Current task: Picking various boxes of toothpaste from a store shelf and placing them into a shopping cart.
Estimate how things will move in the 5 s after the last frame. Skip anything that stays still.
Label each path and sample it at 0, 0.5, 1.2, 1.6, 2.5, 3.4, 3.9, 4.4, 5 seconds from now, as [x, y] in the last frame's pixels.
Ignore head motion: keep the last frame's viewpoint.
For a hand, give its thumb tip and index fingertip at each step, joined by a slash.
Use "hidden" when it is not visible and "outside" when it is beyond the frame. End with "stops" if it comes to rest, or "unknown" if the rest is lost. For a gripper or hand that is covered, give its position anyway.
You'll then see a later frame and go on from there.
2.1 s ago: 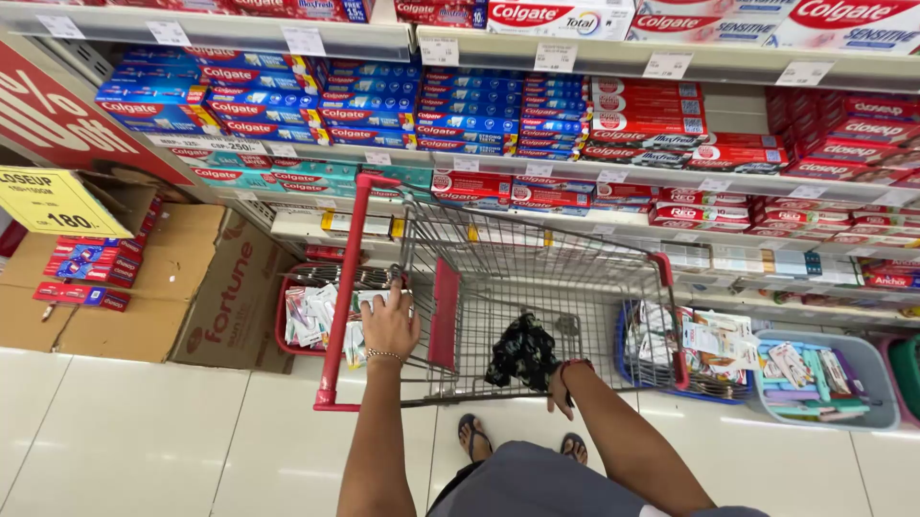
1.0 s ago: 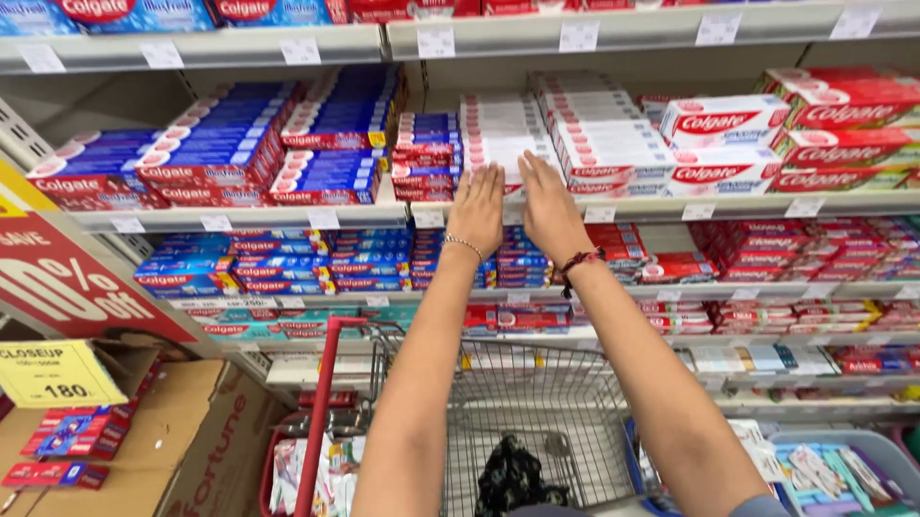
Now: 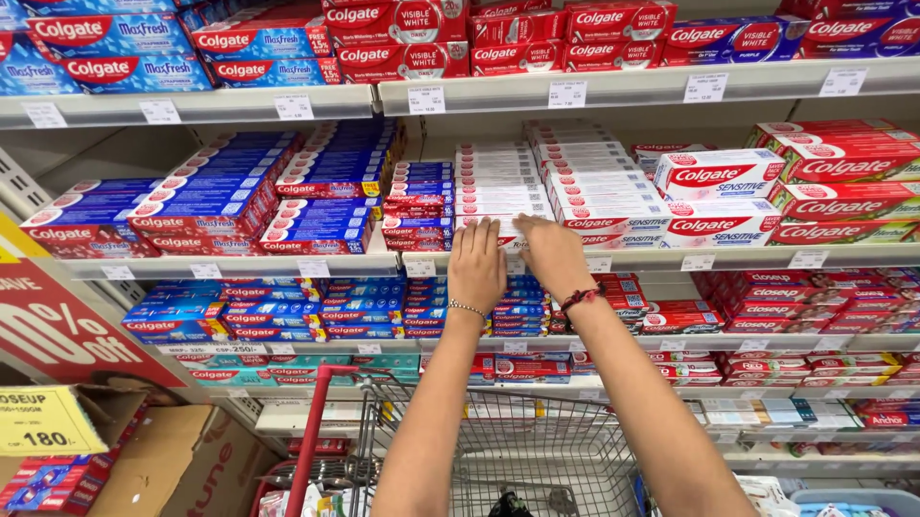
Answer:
small red and blue toothpaste boxes: [417, 228] [417, 228] [403, 231] [401, 233] [366, 311] outside outside outside outside
left hand: [501, 250]/[494, 220] [391, 243]/[365, 218] [380, 232]/[374, 221] [380, 236]/[379, 223] [380, 320]/[345, 298] outside outside [430, 433]/[429, 412] [410, 276]/[363, 237]
right hand: [524, 253]/[516, 220] [444, 251]/[438, 204] [423, 252]/[414, 218] [419, 260]/[412, 212] [404, 328]/[383, 287] outside outside [455, 418]/[451, 403] [412, 267]/[409, 237]

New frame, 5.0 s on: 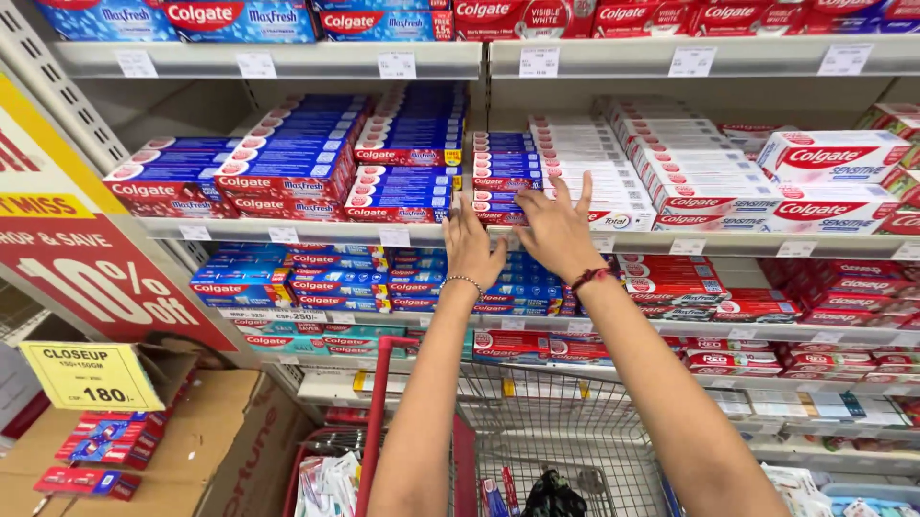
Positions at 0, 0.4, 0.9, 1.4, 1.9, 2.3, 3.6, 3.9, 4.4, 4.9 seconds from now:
small red and blue toothpaste boxes: [497, 207] [498, 216] [481, 255] [514, 454] outside [492, 501] [492, 501] [492, 501] [492, 501] hidden
small red and blue toothpaste boxes: [506, 174] [506, 174] [506, 174] hidden hidden hidden [487, 189] [484, 187] [503, 263] [508, 474]
left hand: [505, 239]/[459, 196] [493, 238]/[462, 203] [474, 271]/[438, 250] [504, 464]/[509, 466] outside [490, 480]/[487, 460] [509, 251]/[469, 206] [510, 250]/[468, 207] [495, 252]/[463, 218] [512, 293]/[488, 293]
right hand: [517, 228]/[518, 197] [514, 237]/[515, 196] [494, 276]/[502, 237] [512, 469]/[514, 446] outside [521, 468]/[527, 453] [492, 213]/[492, 170] [494, 207]/[484, 180] [504, 274]/[510, 239] [506, 481]/[514, 456]

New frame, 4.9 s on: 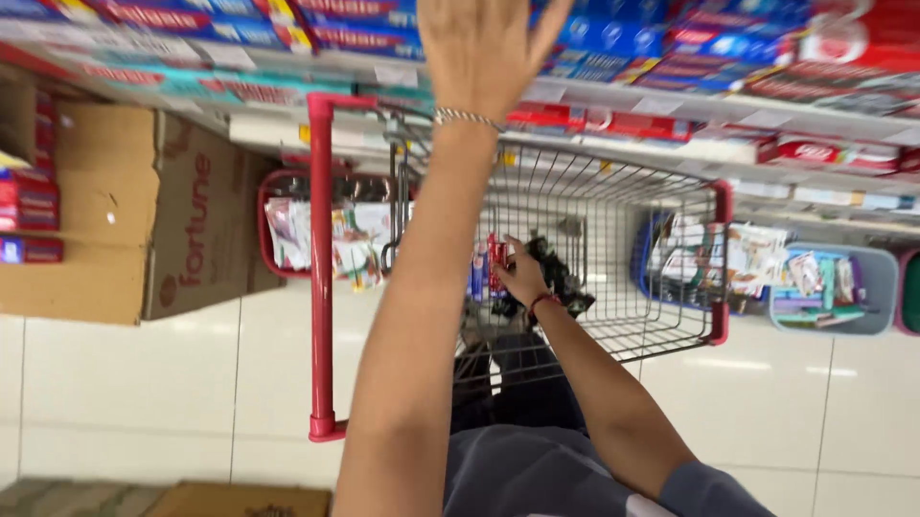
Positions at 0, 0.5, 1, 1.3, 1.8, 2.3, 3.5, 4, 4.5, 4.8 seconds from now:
small red and blue toothpaste boxes: hidden hidden hidden outside outside outside [498, 274] [483, 264] [483, 264] hidden
left hand: [565, 8]/outside [478, 280]/[472, 237] [517, 109]/[509, 45] unknown
right hand: [494, 265]/[505, 235] [508, 271]/[503, 252] [583, 116]/[584, 103] unknown

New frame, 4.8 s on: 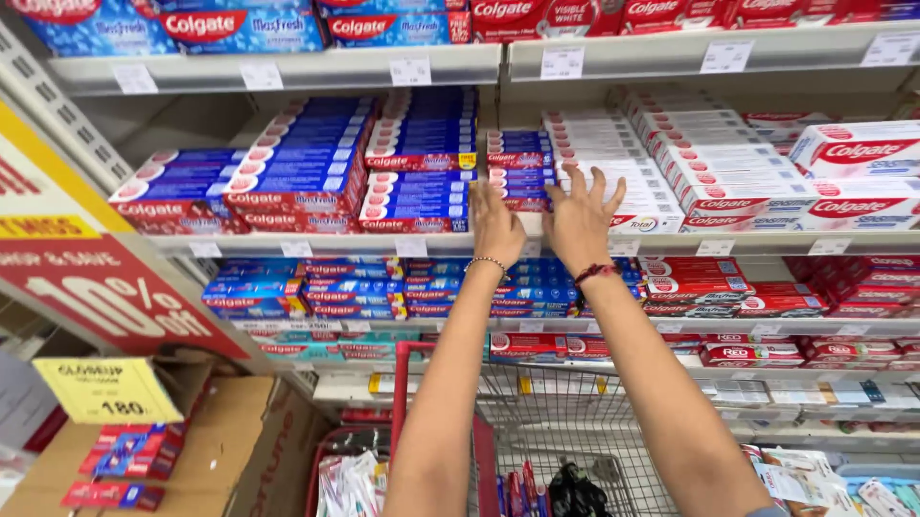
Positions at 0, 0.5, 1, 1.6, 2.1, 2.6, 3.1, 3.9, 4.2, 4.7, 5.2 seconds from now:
small red and blue toothpaste boxes: [523, 194] [520, 200] [522, 218] [515, 335] [523, 491] [516, 480] hidden hidden hidden hidden hidden
small red and blue toothpaste boxes: hidden hidden hidden [507, 164] [507, 164] [507, 164] [507, 164] [515, 156] [515, 166] [516, 165] [506, 308]
left hand: [510, 214]/[484, 178] [511, 218]/[502, 196] [509, 240]/[499, 218] [511, 360]/[502, 352] outside [506, 499]/[508, 478] [487, 328]/[497, 306] [515, 194]/[475, 158] [513, 202]/[473, 155] [502, 181]/[464, 152] [512, 314]/[500, 294]
right hand: [550, 213]/[549, 185] [547, 171]/[538, 165] [525, 196]/[527, 178] [530, 346]/[539, 329] [522, 507]/[524, 511] [529, 486]/[528, 478] [529, 303]/[523, 294] [540, 186]/[544, 150] [528, 197]/[537, 157] [521, 190]/[543, 158] [513, 338]/[534, 302]

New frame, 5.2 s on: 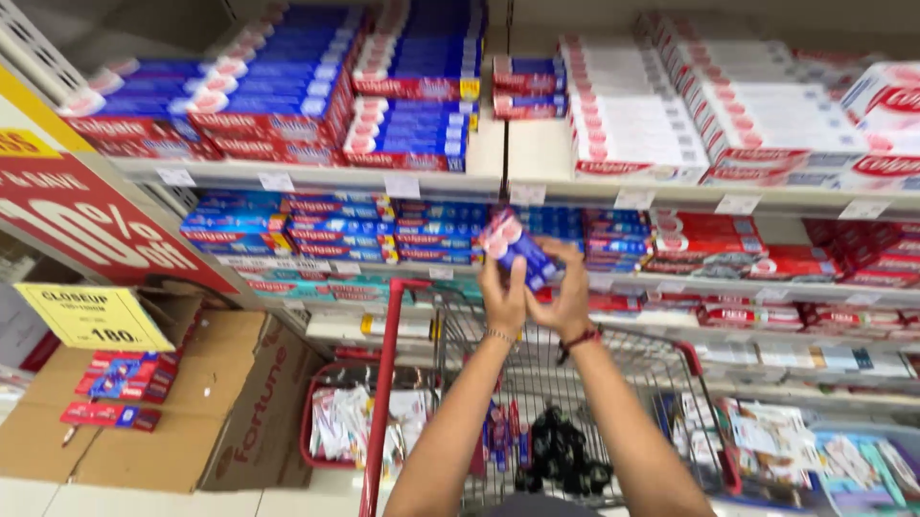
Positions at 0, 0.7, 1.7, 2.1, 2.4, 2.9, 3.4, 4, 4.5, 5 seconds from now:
small red and blue toothpaste boxes: [517, 250] [518, 453] [503, 423] hidden hidden hidden hidden hidden hidden hidden
small red and blue toothpaste boxes: [528, 83] [528, 83] [528, 83] [528, 83] [535, 69] [533, 77] [566, 56] [524, 357] [522, 430] [527, 418]
left hand: [521, 258]/[510, 237] [516, 479]/[504, 460] [511, 227]/[522, 193] [533, 142]/[519, 84] [538, 139]/[519, 92] [529, 124]/[529, 98] [528, 121]/[527, 93] [515, 384]/[508, 377] [515, 454]/[503, 442] [512, 447]/[505, 438]
right hand: [520, 283]/[546, 246] [528, 485]/[526, 475] [569, 202]/[561, 186] [573, 92]/[576, 45] [564, 105]/[566, 67] [557, 94]/[560, 83] [575, 85]/[594, 56] [529, 381]/[539, 366] [529, 459]/[528, 449] [547, 436]/[542, 431]

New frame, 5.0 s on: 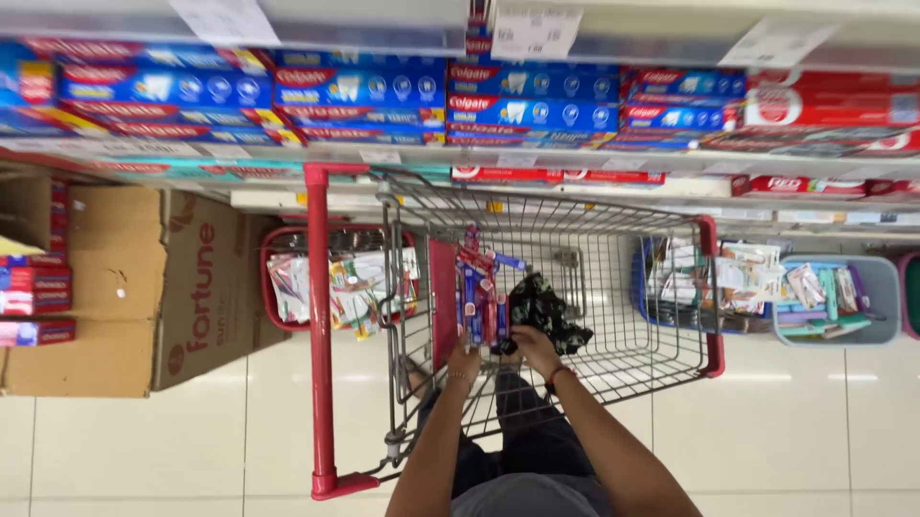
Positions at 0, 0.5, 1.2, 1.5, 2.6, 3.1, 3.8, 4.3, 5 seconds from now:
small red and blue toothpaste boxes: outside outside outside outside outside outside [586, 182] [481, 310] [481, 273]
left hand: [475, 345]/[467, 332] [466, 245]/[480, 223] outside outside outside outside [507, 227]/[511, 177] [479, 329]/[469, 329] [467, 298]/[463, 281]
right hand: [515, 334]/[509, 325] [522, 235]/[517, 219] outside outside outside outside [549, 209]/[543, 182] [487, 324]/[496, 305] [504, 289]/[495, 278]

